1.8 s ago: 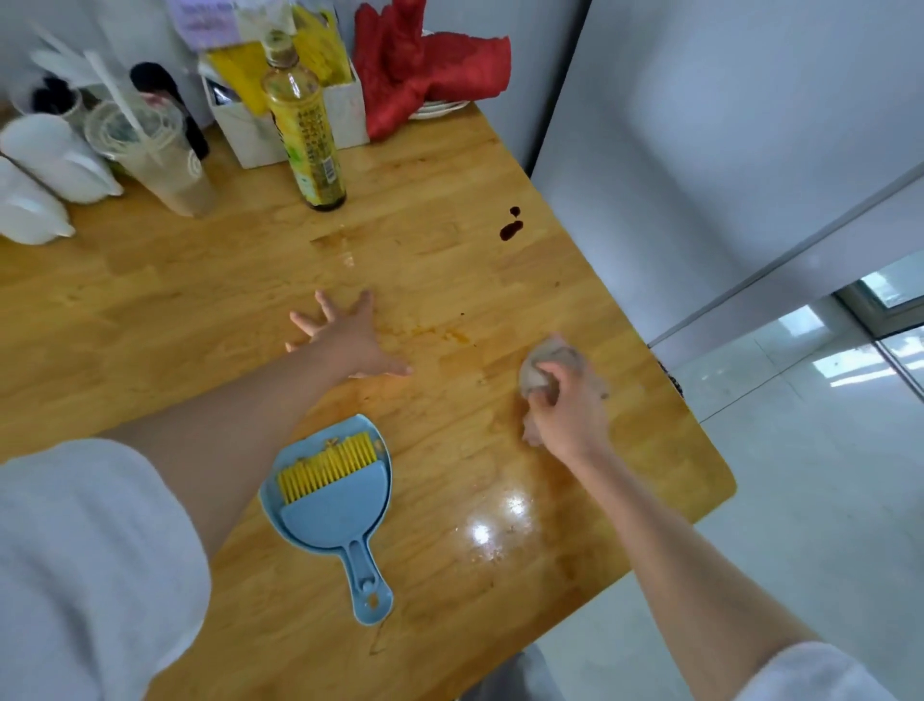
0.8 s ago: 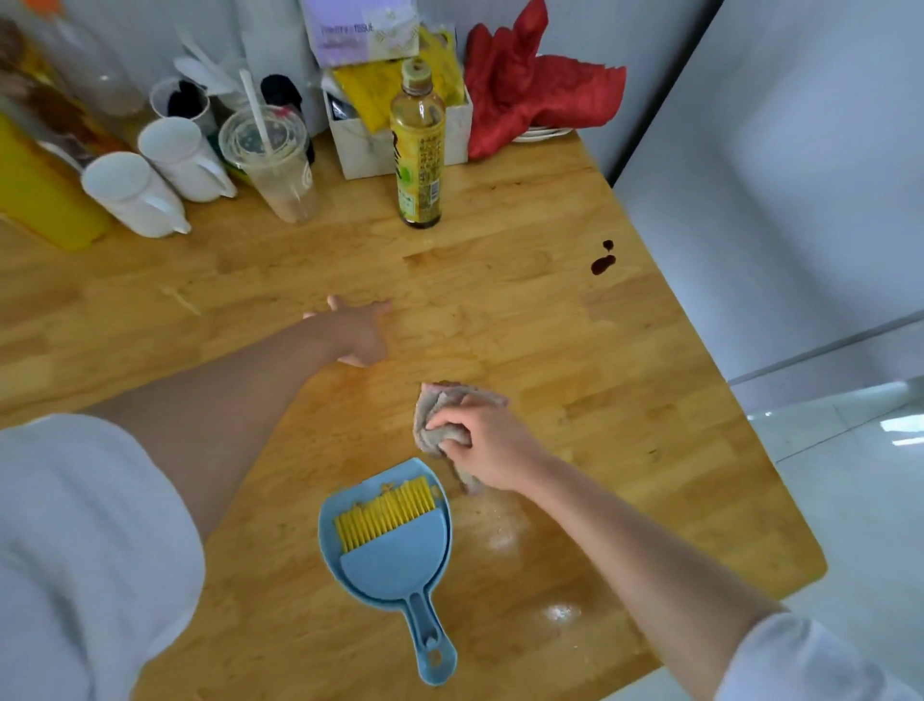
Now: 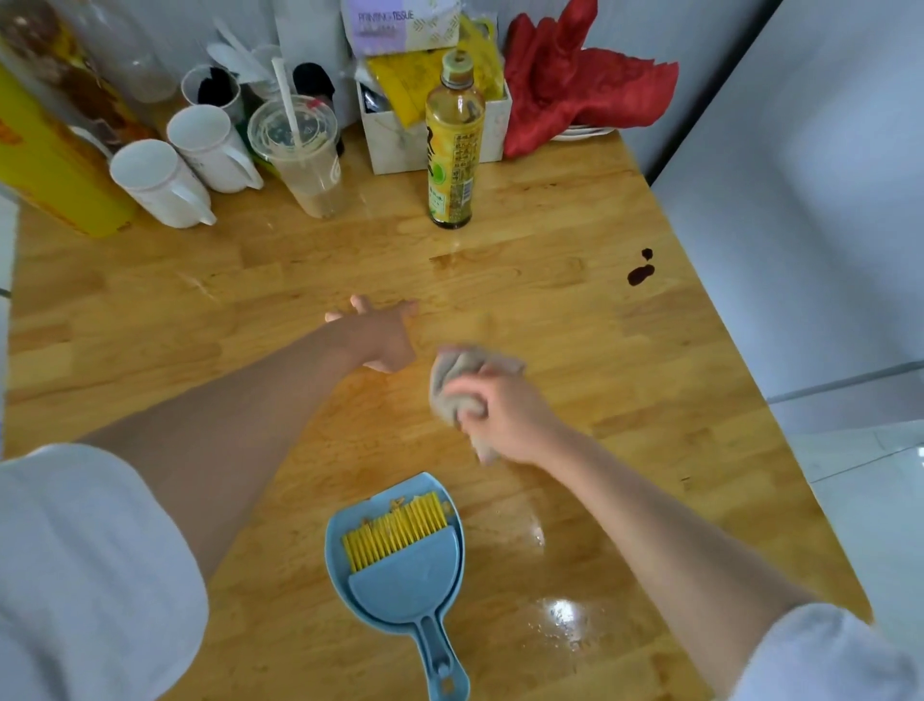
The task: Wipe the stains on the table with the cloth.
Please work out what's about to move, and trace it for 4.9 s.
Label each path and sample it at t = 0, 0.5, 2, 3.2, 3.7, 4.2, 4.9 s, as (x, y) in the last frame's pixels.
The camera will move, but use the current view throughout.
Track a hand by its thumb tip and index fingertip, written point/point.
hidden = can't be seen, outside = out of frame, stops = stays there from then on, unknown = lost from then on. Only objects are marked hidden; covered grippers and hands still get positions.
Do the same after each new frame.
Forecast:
stained beige cloth: (468, 384) (568, 327) (521, 333) (546, 195) (561, 167) (550, 172) (554, 218)
yellow-labelled tea bottle: (453, 147) (453, 147) (453, 147) (450, 137) (423, 137) (379, 141) (403, 125)
left hand: (405, 347)/(414, 298) (481, 314)/(432, 250) (482, 309)/(438, 240) (479, 193)/(436, 176) (444, 188)/(407, 174) (409, 193)/(364, 174) (435, 182)/(389, 168)
right hand: (459, 409)/(444, 391) (565, 345)/(555, 331) (520, 351)/(507, 345) (546, 203)/(534, 196) (563, 162)/(547, 164) (540, 181)/(531, 177) (543, 238)/(537, 215)

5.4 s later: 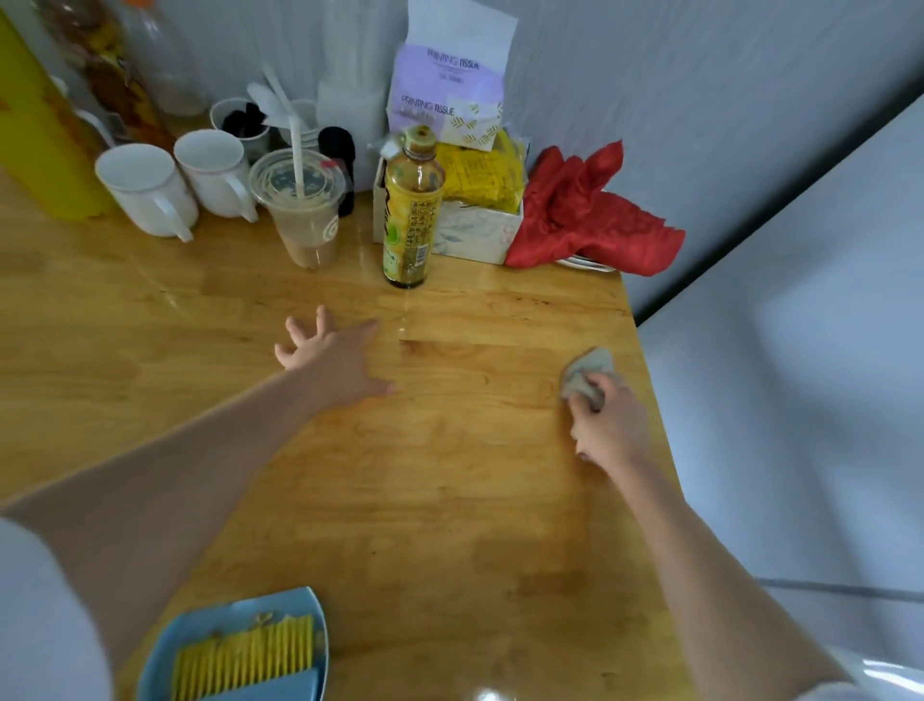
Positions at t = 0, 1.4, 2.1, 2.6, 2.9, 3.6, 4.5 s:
stained beige cloth: (588, 379) (619, 487) (580, 416) (558, 364) (596, 316) (574, 289) (476, 357)
left hand: (399, 389)/(378, 316) (467, 496)/(437, 405) (465, 496)/(440, 395) (463, 493)/(439, 395) (461, 491)/(437, 393) (460, 492)/(438, 393) (424, 464)/(437, 390)
right hand: (581, 388)/(585, 374) (658, 466)/(639, 501) (616, 391)/(602, 375) (576, 361)/(558, 333) (609, 317)/(597, 301) (561, 300)/(550, 280) (488, 373)/(452, 359)

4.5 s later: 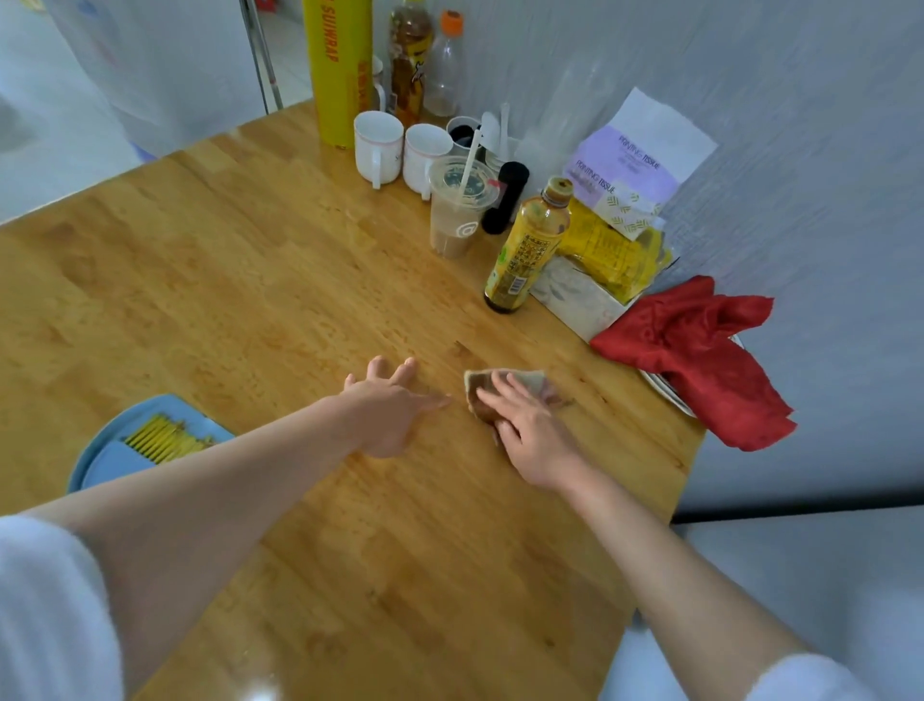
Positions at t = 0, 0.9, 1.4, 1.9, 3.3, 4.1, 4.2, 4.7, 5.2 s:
stained beige cloth: (502, 393) (461, 466) (494, 554) (574, 564) (441, 385) (571, 524) (624, 502) (601, 598) (477, 678)
left hand: (396, 437)/(451, 394) (407, 453)/(427, 374) (406, 450)/(430, 376) (450, 488)/(460, 409) (315, 431)/(362, 385) (343, 440)/(364, 389) (338, 436)/(362, 387) (353, 598)/(370, 505) (260, 595)/(317, 525)
right hand: (503, 413)/(483, 381) (447, 501)/(435, 451) (497, 593)/(465, 551) (578, 577)/(560, 553) (440, 383)/(442, 363) (569, 522)/(556, 499) (624, 497)/(624, 475) (602, 591)/(595, 570) (475, 681)/(468, 643)

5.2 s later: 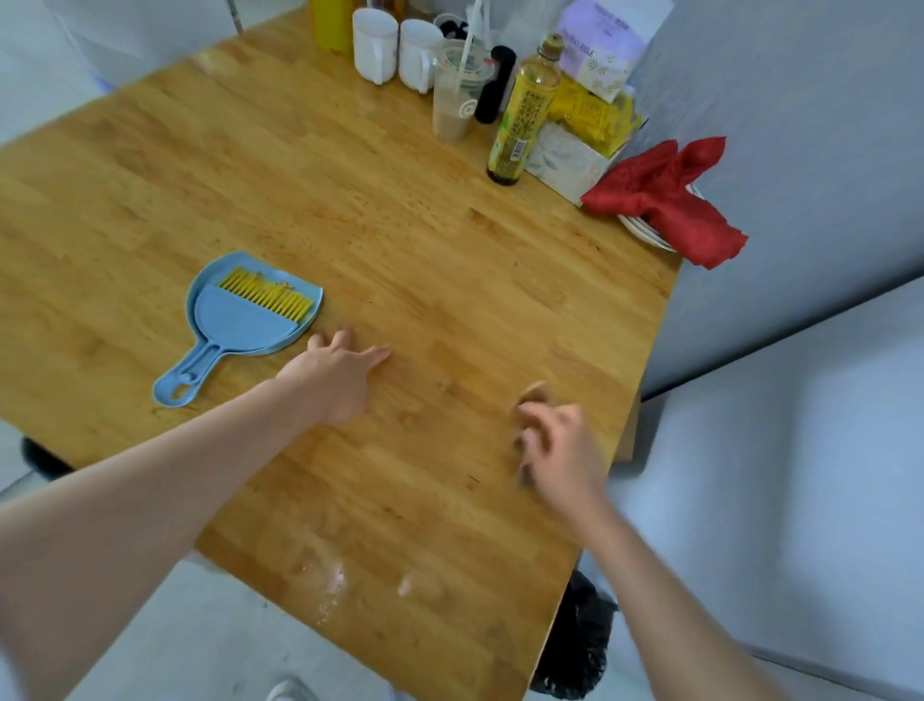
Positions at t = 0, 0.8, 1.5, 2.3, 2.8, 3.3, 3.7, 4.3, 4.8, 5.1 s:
stained beige cloth: (531, 425) (454, 303) (402, 419) (553, 462) (532, 492) (493, 604) (460, 605) (460, 579) (360, 465) (334, 427)
left hand: (357, 385)/(389, 337) (341, 355)/(359, 307) (359, 393)/(379, 345) (369, 422)/(382, 345) (367, 420)/(381, 344) (366, 423)/(381, 346) (362, 419)/(386, 348) (343, 375)/(359, 353) (229, 334)/(264, 366) (197, 346)/(226, 361)
right hand: (530, 426)/(521, 406) (452, 299)/(444, 285) (406, 435)/(390, 411) (554, 460)/(542, 439) (542, 492)/(527, 473) (503, 614)/(504, 579) (457, 604)/(464, 570) (459, 583)/(484, 563) (357, 465)/(383, 446) (337, 434)/(353, 411)

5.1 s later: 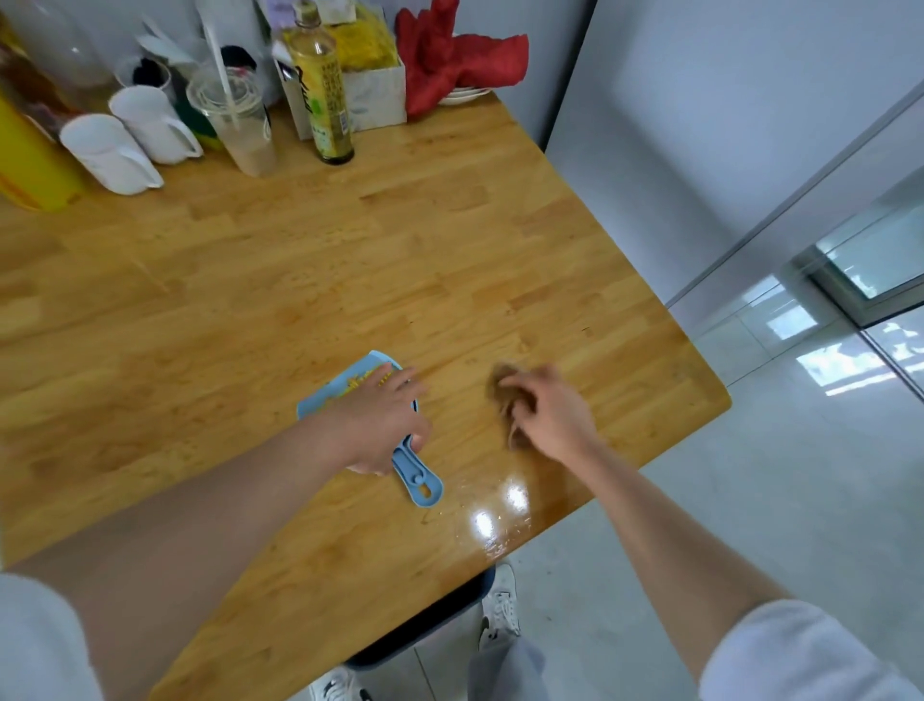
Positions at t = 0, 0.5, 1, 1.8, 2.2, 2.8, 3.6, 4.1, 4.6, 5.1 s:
stained beige cloth: (508, 397) (654, 370) (691, 383) (329, 514) (412, 425) (294, 438) (279, 363) (317, 543) (287, 609) (231, 662)
blue dustpan with yellow-bristled brush: (367, 413) (470, 298) (517, 271) stops
left hand: (390, 466)/(416, 450) (512, 329)/(522, 322) (546, 303)/(564, 302) (271, 426)/(251, 369) (258, 444)/(241, 380) (263, 447)/(239, 385) (254, 437)/(237, 373) (258, 443)/(241, 380) stops
right hand: (517, 397)/(503, 379) (654, 368)/(645, 348) (700, 379)/(690, 360) (336, 522)/(317, 499) (409, 429)/(409, 400) (296, 434)/(283, 419) (284, 367)/(267, 356) (328, 553)/(306, 531) (304, 631)/(282, 603) (255, 689)/(224, 663)

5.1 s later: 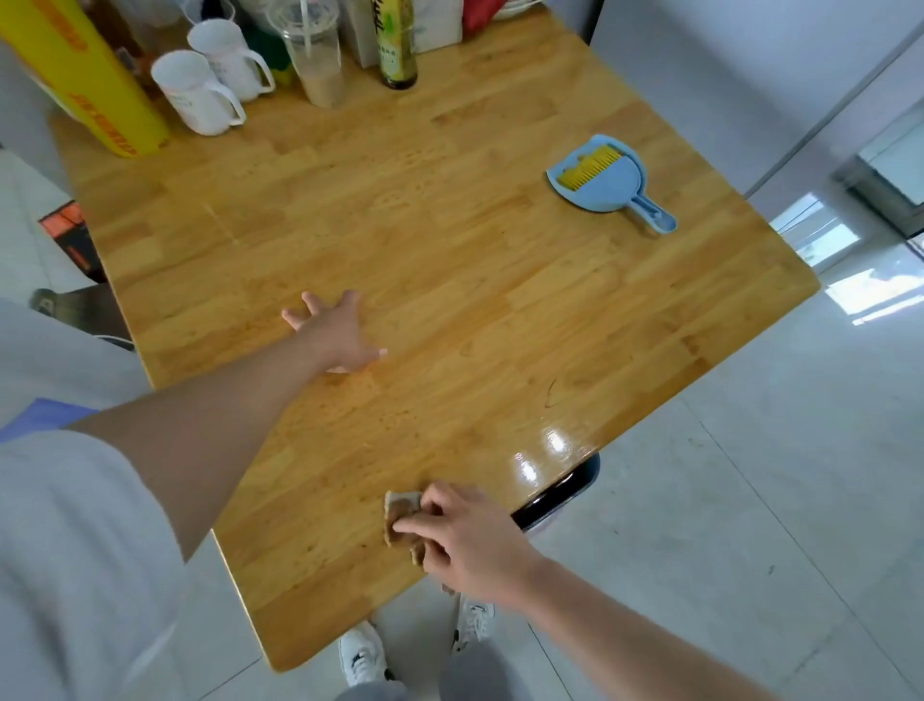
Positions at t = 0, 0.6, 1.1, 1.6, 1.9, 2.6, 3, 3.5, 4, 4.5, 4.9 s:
stained beige cloth: (406, 523) (346, 524) (289, 585) (268, 553) (313, 499) (380, 399) (272, 423) (316, 356) (266, 372) (272, 375) (188, 384)
left hand: (388, 349)/(351, 294) (367, 351)/(358, 297) (269, 421)/(275, 343) (266, 421)/(275, 344) (268, 419)/(275, 343) (261, 396)/(276, 338) (253, 318)/(252, 248) (249, 315)/(251, 249) (249, 312)/(252, 248) (250, 310)/(252, 246) (239, 320)/(258, 247)
right hand: (431, 542)/(400, 525) (363, 539)/(341, 514) (303, 600)/(285, 576) (283, 568)/(264, 539) (314, 511)/(310, 473) (379, 408)/(380, 377) (286, 439)/(264, 417) (325, 370)/(305, 347) (275, 383)/(262, 360) (275, 388)/(276, 358) (177, 402)/(194, 372)

